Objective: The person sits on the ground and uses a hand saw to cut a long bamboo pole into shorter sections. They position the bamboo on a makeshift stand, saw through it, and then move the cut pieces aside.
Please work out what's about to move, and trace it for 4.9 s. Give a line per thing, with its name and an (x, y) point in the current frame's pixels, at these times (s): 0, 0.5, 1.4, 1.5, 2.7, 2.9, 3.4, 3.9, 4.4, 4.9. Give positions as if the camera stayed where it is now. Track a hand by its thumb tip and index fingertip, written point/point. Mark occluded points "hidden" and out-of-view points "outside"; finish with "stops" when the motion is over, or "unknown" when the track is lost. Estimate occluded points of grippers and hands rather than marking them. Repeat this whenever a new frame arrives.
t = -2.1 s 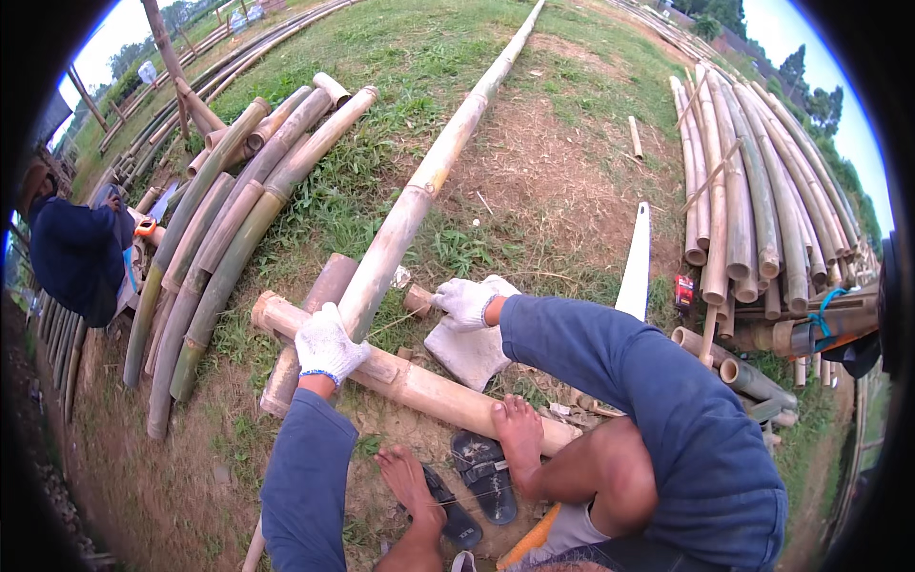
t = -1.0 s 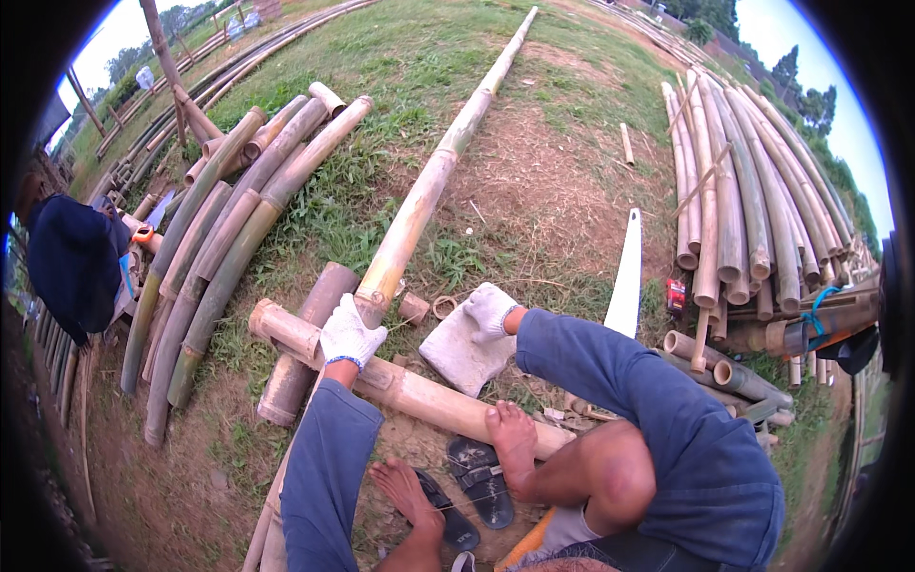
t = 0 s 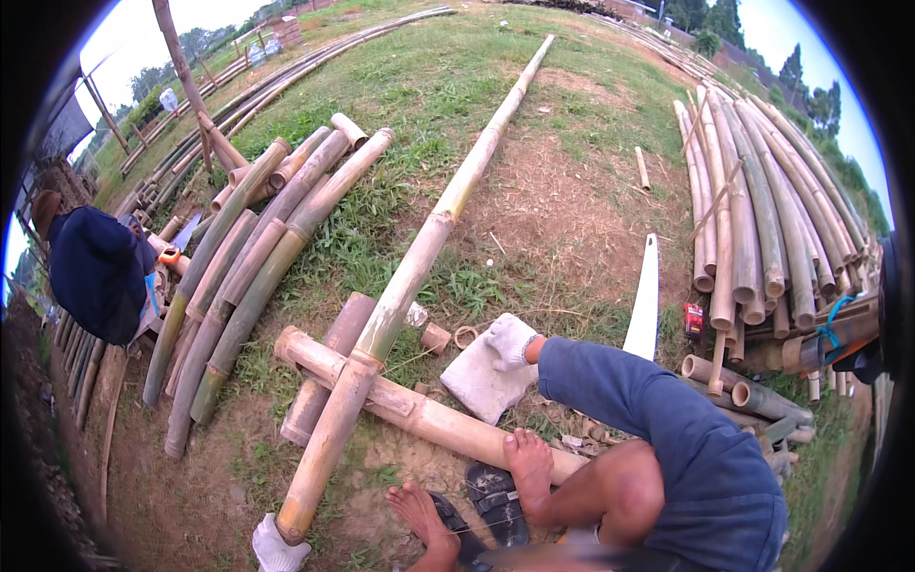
long bamboo pole: (405, 283) (391, 300) (334, 436) (332, 439) (370, 339) stops
thin split bamboo strip: (277, 532) (277, 532) (277, 532) (277, 532) outside outside outside outside outside outside
left hand: (310, 548)/(275, 520) (360, 431)/(327, 392) outside/(265, 558) (304, 567)/(266, 551) (310, 508)/(306, 496) (298, 503)/(293, 499) (265, 489)/(242, 490) (308, 485)/(300, 487) (289, 522)/(283, 522) (280, 519)/(280, 523)
right hand: (498, 365)/(495, 345) (499, 363)/(493, 341) (512, 345)/(500, 322) (511, 344)/(498, 322) (513, 345)/(499, 324) (513, 346)/(501, 324) (478, 343)/(462, 322) (353, 412)/(314, 414) (318, 452)/(292, 461) (313, 434)/(289, 438)

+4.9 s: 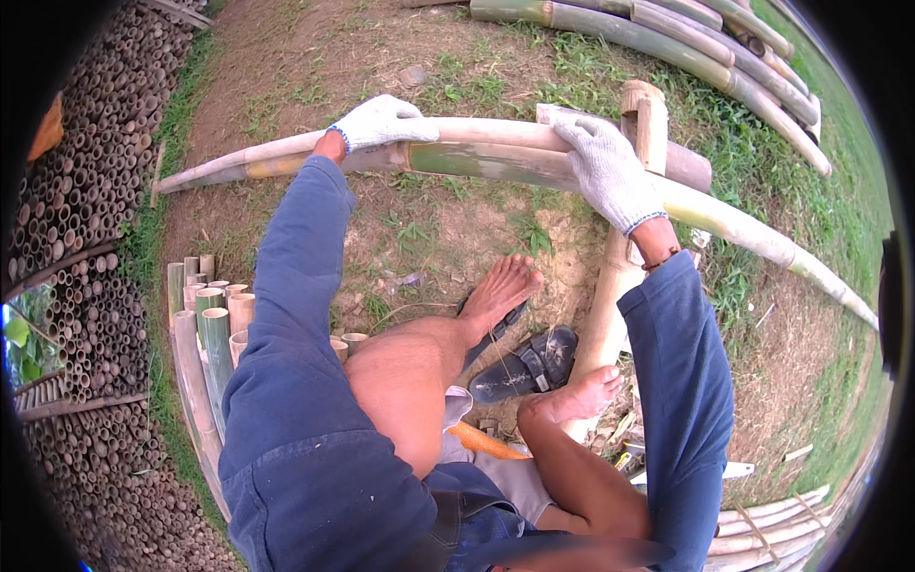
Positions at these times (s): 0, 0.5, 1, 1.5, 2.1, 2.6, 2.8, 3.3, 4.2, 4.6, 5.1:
thin split bamboo strip: (357, 133) (320, 144) (352, 147) (389, 147) (423, 140) (376, 143) (378, 143) (378, 142) (365, 144) (365, 145) (355, 147)
hand saw with grey and orange handle: (640, 469) (640, 469) (640, 469) (640, 469) (640, 469) (640, 469) (674, 462) (719, 507) (577, 207) (577, 233) (587, 220)
left hand: (432, 136)/(420, 135) (444, 142)/(425, 129) (464, 164)/(458, 129) (504, 173)/(501, 135) (490, 163)/(492, 125) (497, 161)/(496, 124) (500, 162)/(499, 123) (502, 161)/(499, 123) (508, 168)/(505, 128) stops
right hand: (580, 154)/(561, 124) (582, 163)/(558, 121) (570, 170)/(560, 136) (651, 288)/(661, 256) (583, 459)/(595, 461) (531, 450)/(531, 436) (531, 437)/(532, 428) (693, 540)/(705, 535) (543, 300)/(580, 279) (546, 337)/(588, 313) (548, 321)/(593, 299)

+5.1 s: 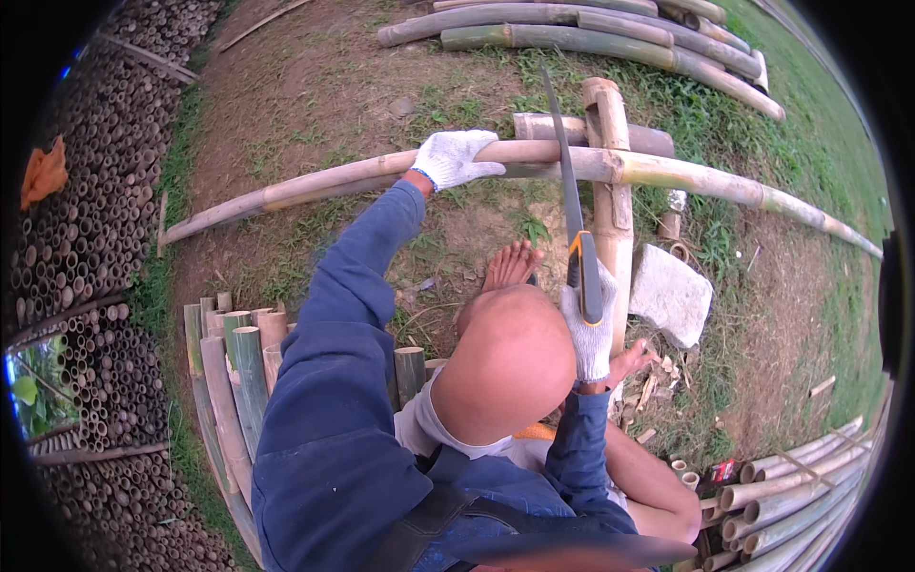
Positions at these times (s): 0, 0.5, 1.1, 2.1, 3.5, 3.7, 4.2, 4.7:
thin split bamboo strip: (365, 169) (356, 166) (369, 169) (340, 139) stops
hand saw with grey and orange handle: (573, 207) (594, 175) (571, 222) (562, 274) (554, 231) (551, 163) (552, 153) (555, 254)
left hand: (504, 171)/(494, 140) (511, 171)/(500, 143) (502, 171)/(493, 140) (518, 182)/(516, 146) stops
right hand: (557, 287)/(592, 263) (587, 271)/(597, 265) (563, 305)/(593, 280) (558, 371)/(583, 343) (554, 297)/(580, 270) (551, 232)/(574, 207) (553, 212)/(574, 190) (553, 321)/(580, 290)

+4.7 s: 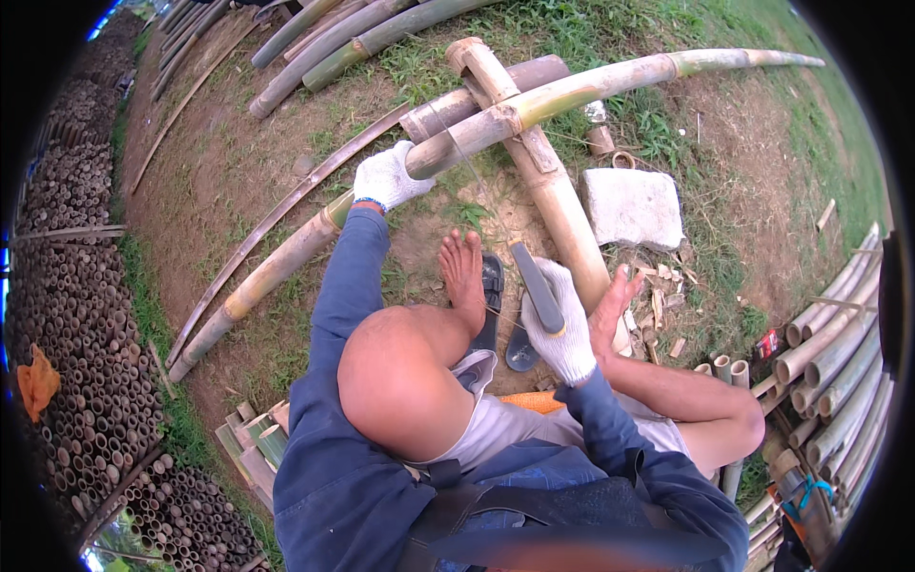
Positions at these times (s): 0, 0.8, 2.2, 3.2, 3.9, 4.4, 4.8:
long bamboo pole: (522, 112) (500, 124) (509, 118) stops
hand saw with grey and orange handle: (503, 226) (437, 109) (513, 251) (455, 144) (460, 152) (451, 138) (523, 262)
right hand: (521, 296)/(531, 255) (479, 169)/(484, 148) (534, 327)/(544, 291) (483, 207)/(488, 180) (490, 222)/(496, 193) (479, 197)/(484, 169) (551, 339)/(554, 306)

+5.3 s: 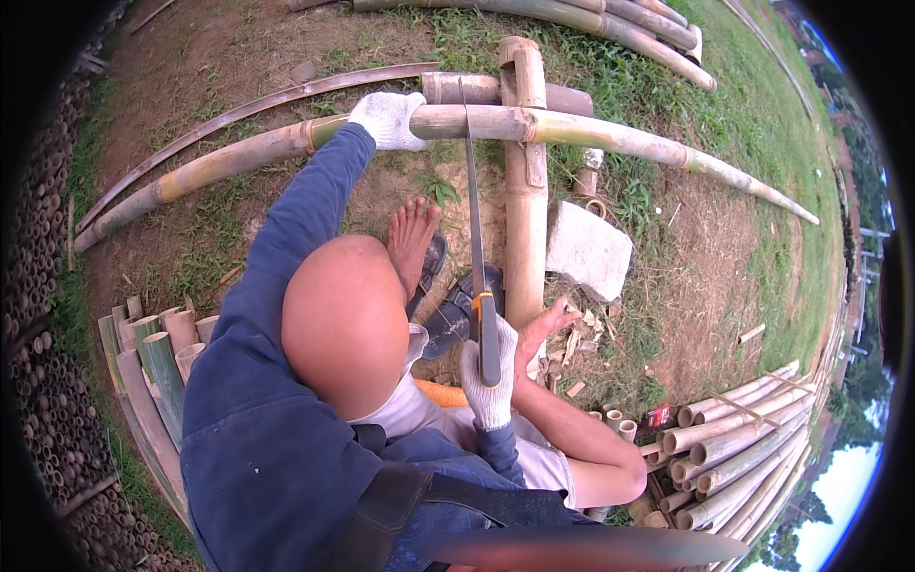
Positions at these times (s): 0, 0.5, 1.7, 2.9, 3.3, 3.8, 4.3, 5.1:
hand saw with grey and orange handle: (478, 257) (474, 184) (472, 247) (468, 151) (477, 206) (483, 265) (478, 270) (472, 173)
left hand: (423, 142)/(418, 111) (424, 144)/(417, 112) (443, 147)/(442, 122) stops
right hand: (469, 334)/(487, 306) (467, 253)/(486, 230) (454, 332)/(479, 308) (458, 215)/(481, 192) (469, 281)/(493, 249) (474, 341)/(497, 308) (473, 350)/(497, 320) (466, 243)/(491, 212)

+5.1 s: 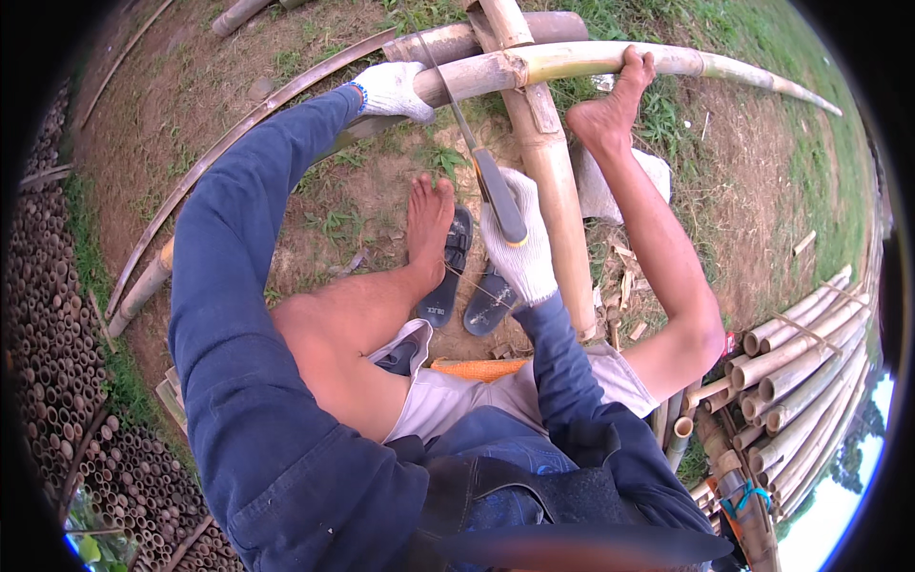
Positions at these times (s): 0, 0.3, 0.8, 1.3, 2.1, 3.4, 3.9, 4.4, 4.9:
hand saw with grey and orange handle: (470, 140) (493, 209) (476, 168) (489, 216) (501, 226) (503, 255) (512, 275) (531, 321) (570, 347)
right hand: (486, 220)/(504, 180) (508, 292)/(522, 255) (484, 248)/(502, 209) (499, 298)/(519, 258) (515, 332)/(535, 289) (505, 332)/(528, 289) (515, 365)/(531, 331) (538, 431)/(559, 402) (593, 478)/(599, 455)

